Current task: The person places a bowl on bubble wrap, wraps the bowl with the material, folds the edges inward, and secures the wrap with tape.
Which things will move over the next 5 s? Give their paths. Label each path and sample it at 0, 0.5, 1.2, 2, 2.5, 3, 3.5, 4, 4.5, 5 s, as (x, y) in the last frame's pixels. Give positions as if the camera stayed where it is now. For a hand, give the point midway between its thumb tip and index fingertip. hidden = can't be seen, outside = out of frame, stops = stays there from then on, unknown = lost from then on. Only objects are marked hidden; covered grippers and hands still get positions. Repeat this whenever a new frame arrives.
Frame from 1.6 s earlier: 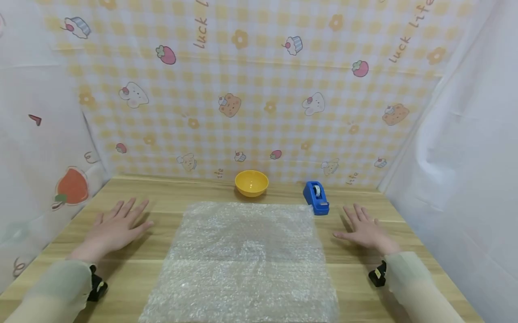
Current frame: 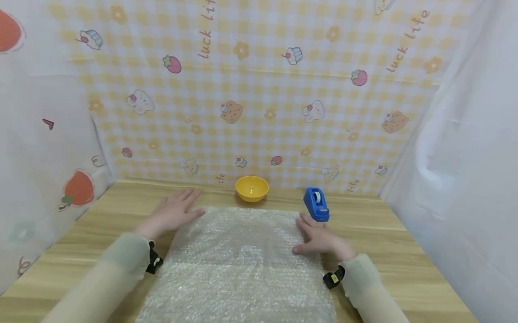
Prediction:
left hand: (199, 200) (208, 197) (226, 179) (234, 175) (236, 180) (237, 182) (236, 184) (236, 184) (234, 181) (236, 176)

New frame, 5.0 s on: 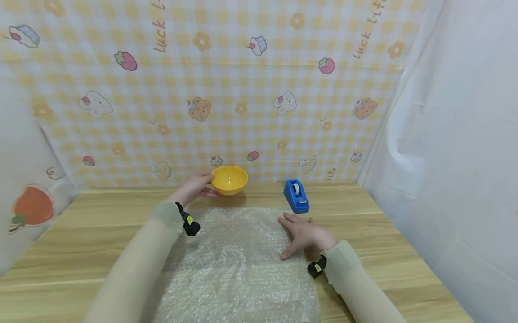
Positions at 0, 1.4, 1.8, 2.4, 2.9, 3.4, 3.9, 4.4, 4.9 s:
yellow bowl: (229, 180) (231, 196) (234, 210) (235, 227) (235, 238) stops
left hand: (211, 177) (213, 191) (216, 205) (218, 218) (219, 227) (219, 230) (219, 228) (218, 239) (219, 240)

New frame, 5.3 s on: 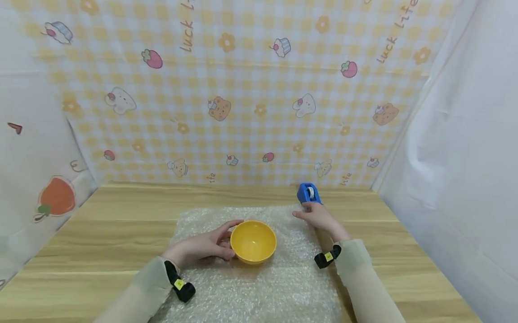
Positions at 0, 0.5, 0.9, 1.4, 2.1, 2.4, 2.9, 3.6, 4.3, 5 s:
clear bubble wrap sheet: (247, 267) (247, 267) (248, 267) (247, 267) (244, 267) (241, 268) (241, 268) (237, 269) stops
left hand: (236, 238) (236, 238) (236, 238) (236, 238) (235, 237) (234, 237) (234, 237) (232, 237) (230, 265) (243, 264)
right hand: (296, 208) (298, 201) (292, 206) (280, 207) (252, 235) (246, 254) (245, 258) (238, 271) (239, 268) (239, 261)

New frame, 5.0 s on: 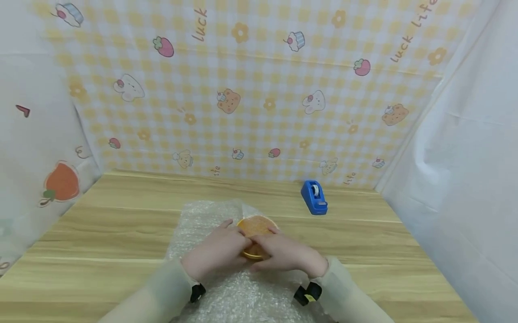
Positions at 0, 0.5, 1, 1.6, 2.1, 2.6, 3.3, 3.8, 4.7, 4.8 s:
right hand: (244, 256) (261, 241) (297, 234) (299, 263) (291, 266) (278, 250) (272, 231) (269, 237) (263, 242) (261, 239)

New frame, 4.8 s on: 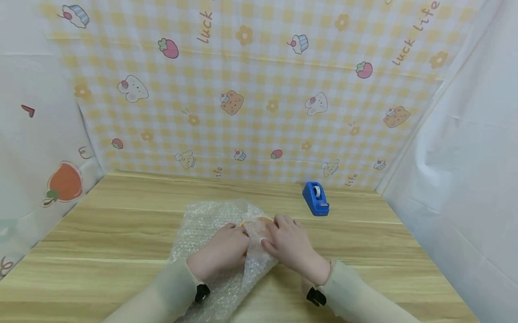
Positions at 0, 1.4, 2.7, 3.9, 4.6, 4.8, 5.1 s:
clear bubble wrap sheet: (245, 266) (245, 263) (227, 257) (232, 258) (247, 262) stops
left hand: (247, 257) (238, 255) (196, 200) (236, 209) (262, 234) (266, 238) (264, 241)
right hand: (263, 239) (252, 247) (251, 250) (250, 248) (249, 243) (250, 244) (257, 250)

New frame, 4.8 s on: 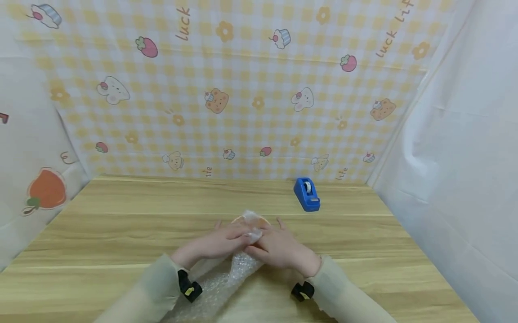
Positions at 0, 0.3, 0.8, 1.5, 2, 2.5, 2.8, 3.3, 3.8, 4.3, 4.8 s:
clear bubble wrap sheet: (237, 263) (237, 263) (237, 264) (233, 261) (226, 260) (226, 261) (231, 258) (242, 253) (249, 251) (251, 238) (254, 235)
left hand: (255, 237) (254, 240) (244, 249) (239, 236) (185, 254) (193, 260) (204, 268) (232, 272) (240, 253) (241, 239) (242, 238)
right hand: (239, 243) (246, 249) (247, 256) (245, 269) (244, 269) (242, 269) (239, 267) (245, 266) (242, 257) (247, 261) (249, 261)

